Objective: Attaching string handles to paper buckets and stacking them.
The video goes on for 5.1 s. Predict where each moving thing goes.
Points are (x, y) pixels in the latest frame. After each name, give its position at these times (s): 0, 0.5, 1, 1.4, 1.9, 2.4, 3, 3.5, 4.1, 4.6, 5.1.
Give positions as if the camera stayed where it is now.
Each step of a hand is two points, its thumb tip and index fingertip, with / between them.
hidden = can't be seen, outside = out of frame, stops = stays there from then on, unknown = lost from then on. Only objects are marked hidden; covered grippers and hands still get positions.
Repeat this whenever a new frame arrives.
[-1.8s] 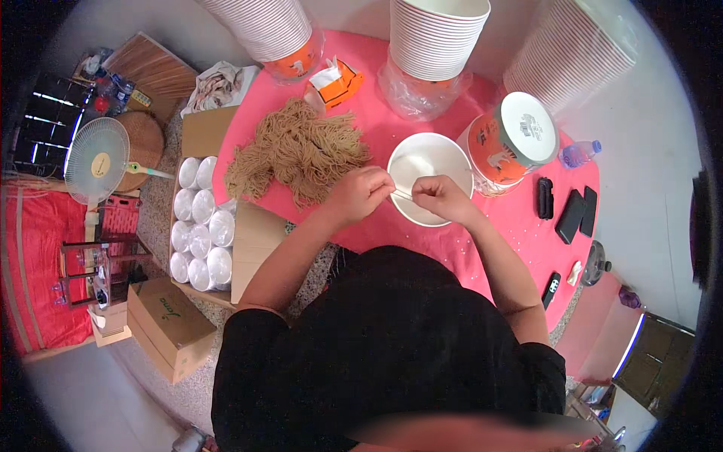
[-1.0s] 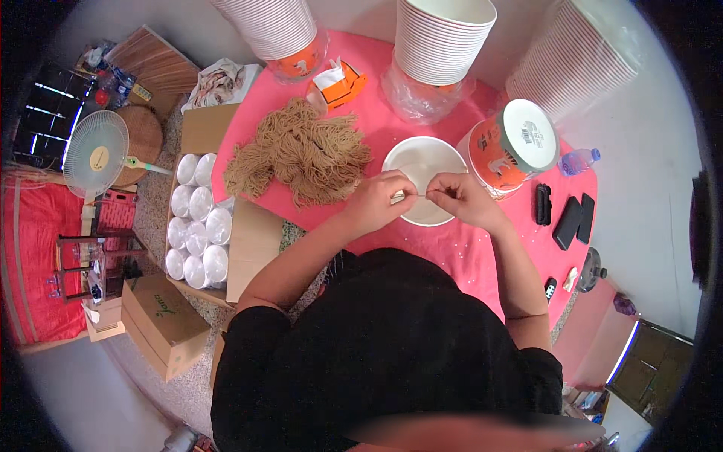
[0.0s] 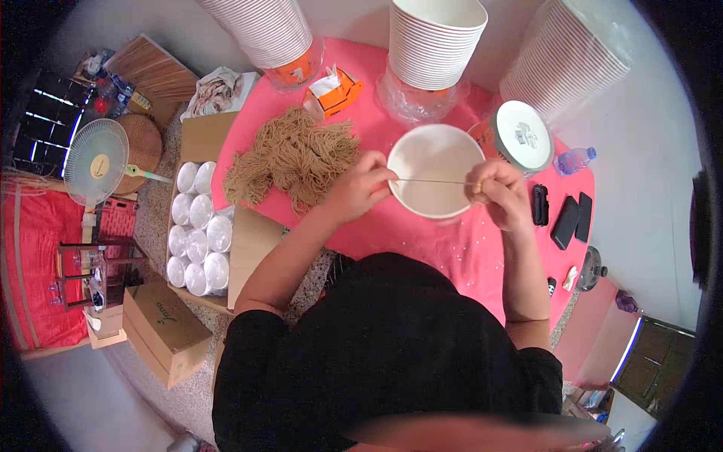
orange printed paper bucket: (436, 171) (438, 167) (538, 138) (516, 140) (503, 143) stops
orange printed paper bucket: (438, 20) (438, 20) (438, 20) (438, 20) (438, 20) (438, 13) (431, 46) (425, 203) (432, 206) (424, 202) (421, 203)
piece of tan string: (433, 181) (422, 173) hidden hidden hidden hidden hidden hidden (363, 148) (413, 201) (417, 197)
left hand: (389, 192)/(393, 180) (391, 163)/(386, 150) (428, 158)/(437, 148) (393, 175)/(399, 172) (404, 166)/(403, 158) (449, 45)/(392, 1) (362, 81)/(357, 65) (372, 168)/(373, 166) (382, 162)/(381, 160) (416, 205)/(412, 200) (412, 202)/(407, 196)
right hand: (480, 184)/(477, 188) (478, 226)/(481, 197) (589, 134)/(586, 126) (561, 142)/(555, 141) (542, 133)/(551, 121) (433, 34)/(435, 36) (514, 69)/(511, 58) (453, 199)/(455, 199) (454, 198)/(448, 196) (433, 194)/(429, 192) (427, 200)/(420, 197)

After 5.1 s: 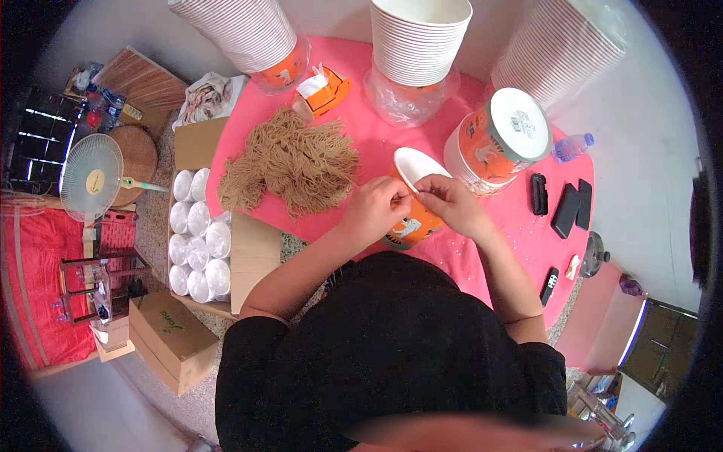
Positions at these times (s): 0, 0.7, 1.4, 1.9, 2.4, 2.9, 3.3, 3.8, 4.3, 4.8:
orange printed paper bucket: (415, 201) (435, 210) (437, 213) (436, 216) (442, 215) (450, 201) (448, 200) (449, 215) (449, 212) (420, 191)
piece of tan string: (411, 194) (400, 212) (439, 213) (435, 198) (447, 184) (416, 156) (441, 154) (443, 154) (440, 149) (384, 160)
left hand: (406, 199)/(401, 194) (395, 222)/(392, 213) (423, 240)/(425, 234) (376, 193)/(383, 189) (354, 211)/(359, 209) (376, 171)/(385, 161) (401, 130)/(407, 127) (439, 167)/(443, 171) (447, 163)/(452, 168) (378, 157)/(386, 166)
right hand: (421, 197)/(413, 194) (416, 214)/(417, 209) (468, 212)/(465, 214) (507, 179)/(499, 179) (578, 164)/(574, 160) (524, 192)/(528, 176) (494, 190)/(493, 180) (425, 98)/(422, 100) (415, 96)/(414, 89) (402, 179)/(399, 159)

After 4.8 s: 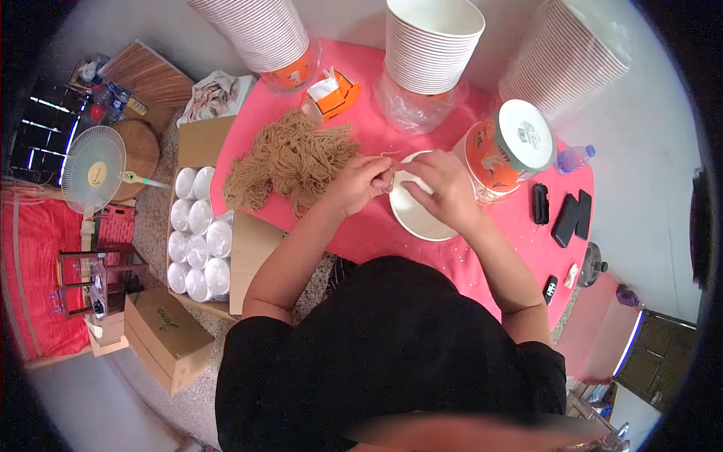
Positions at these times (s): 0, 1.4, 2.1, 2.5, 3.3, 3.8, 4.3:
piece of tan string: (394, 165) (393, 182) (398, 184) (393, 184) (402, 178) (398, 180) (393, 169)
left hand: (388, 162)/(396, 172) (391, 187)/(396, 184) (392, 184)/(393, 180) (387, 182)/(388, 185) (392, 182)/(394, 181) (393, 182)/(391, 176) (383, 181)/(381, 178)
right hand: (412, 184)/(410, 164) (396, 179)/(403, 180) (399, 182)/(399, 188) (396, 186)/(394, 185) (405, 183)/(407, 182) (412, 186)/(415, 183) (414, 171)/(420, 165)

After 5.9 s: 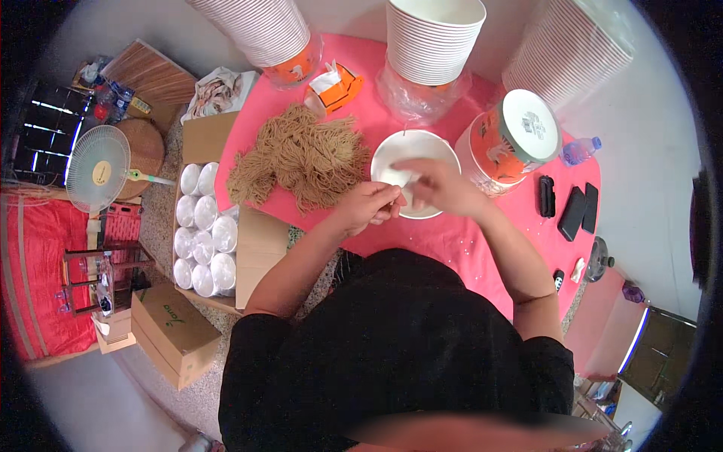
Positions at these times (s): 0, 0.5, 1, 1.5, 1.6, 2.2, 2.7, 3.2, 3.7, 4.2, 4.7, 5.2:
orange printed paper bucket: (415, 173) (418, 173) (433, 175) (439, 178) (439, 177) (436, 165) (439, 162) (443, 163) (442, 154) (430, 162) (428, 167) (425, 168)
piece of tan string: (406, 181) (429, 169) (447, 165) (441, 168) (440, 168) (436, 158) (436, 150) (443, 154) (439, 152) (428, 161) (410, 184) (411, 174)
left hand: (397, 189)/(404, 204) (403, 213)/(405, 208) (396, 221)/(402, 216) (398, 220)/(406, 214) (398, 218)/(406, 212) (398, 191)/(405, 184) (394, 206)/(401, 199) (394, 209)/(402, 201) (404, 184)/(409, 177) (397, 196)/(399, 195) (395, 165)/(396, 161) (400, 178)/(403, 182)
right hand: (420, 177)/(407, 160) (433, 198)/(433, 197) (435, 214)/(438, 212) (436, 221)/(442, 220) (437, 220)/(445, 219) (437, 216)/(428, 208) (434, 207)/(434, 204) (437, 211)/(444, 211) (434, 205)/(430, 197) (405, 204)/(406, 194) (427, 183)/(427, 179) (424, 163)/(423, 155)

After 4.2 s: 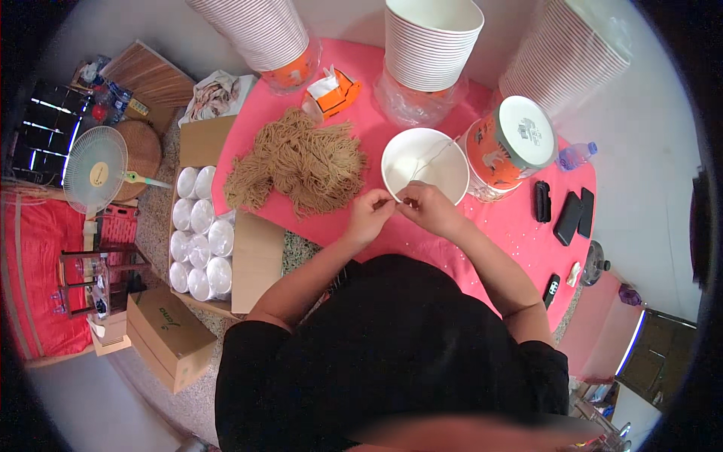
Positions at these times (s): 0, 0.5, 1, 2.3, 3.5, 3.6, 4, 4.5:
piece of tan string: (423, 166) (405, 190) (406, 180) (403, 188) (398, 188) (399, 189) (404, 187) (409, 190)
left hand: (393, 201)/(394, 200) (391, 170)/(392, 167) (396, 183)/(399, 188) (397, 195)/(398, 193) (388, 188)/(390, 193) (389, 188)/(392, 192) (391, 192)/(392, 191) (405, 197)/(402, 190)
right hand: (401, 209)/(401, 199) (422, 188)/(422, 184) (419, 169)/(418, 160) (401, 189)/(404, 192) (406, 191)/(406, 188) (406, 193)/(407, 189) (414, 189)/(418, 189) (414, 197)/(416, 193)

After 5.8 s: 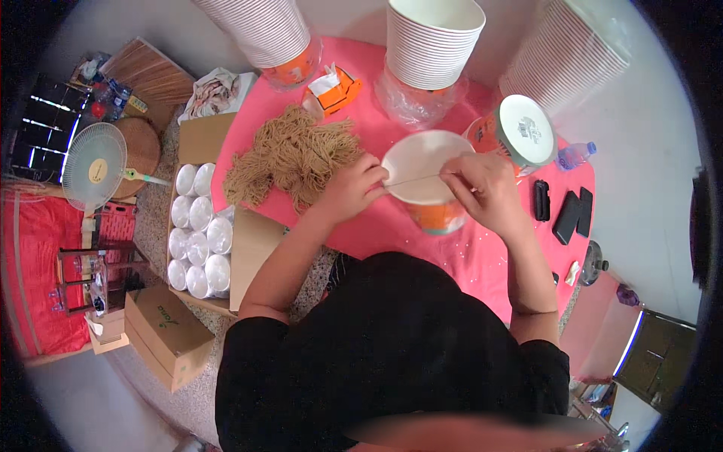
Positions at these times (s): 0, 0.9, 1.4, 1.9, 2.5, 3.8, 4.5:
orange printed paper bucket: (430, 181) (556, 117) (522, 136) (510, 139) (498, 140) stops
orange printed paper bucket: (436, 20) (436, 20) (436, 20) (436, 20) (437, 23) (423, 191) (421, 189)
left hand: (385, 193)/(386, 178) (399, 173)/(404, 167) (389, 187)/(393, 184) (384, 182)/(384, 179) (452, 66)/(388, 26) (364, 164)/(365, 161) (348, 158)/(346, 156)
right hand: (449, 179)/(454, 176) (610, 120)/(585, 125) (570, 127)/(562, 138) (547, 138)/(555, 117) (432, 50)/(434, 48) (459, 189)/(455, 184) (451, 187)/(447, 182)

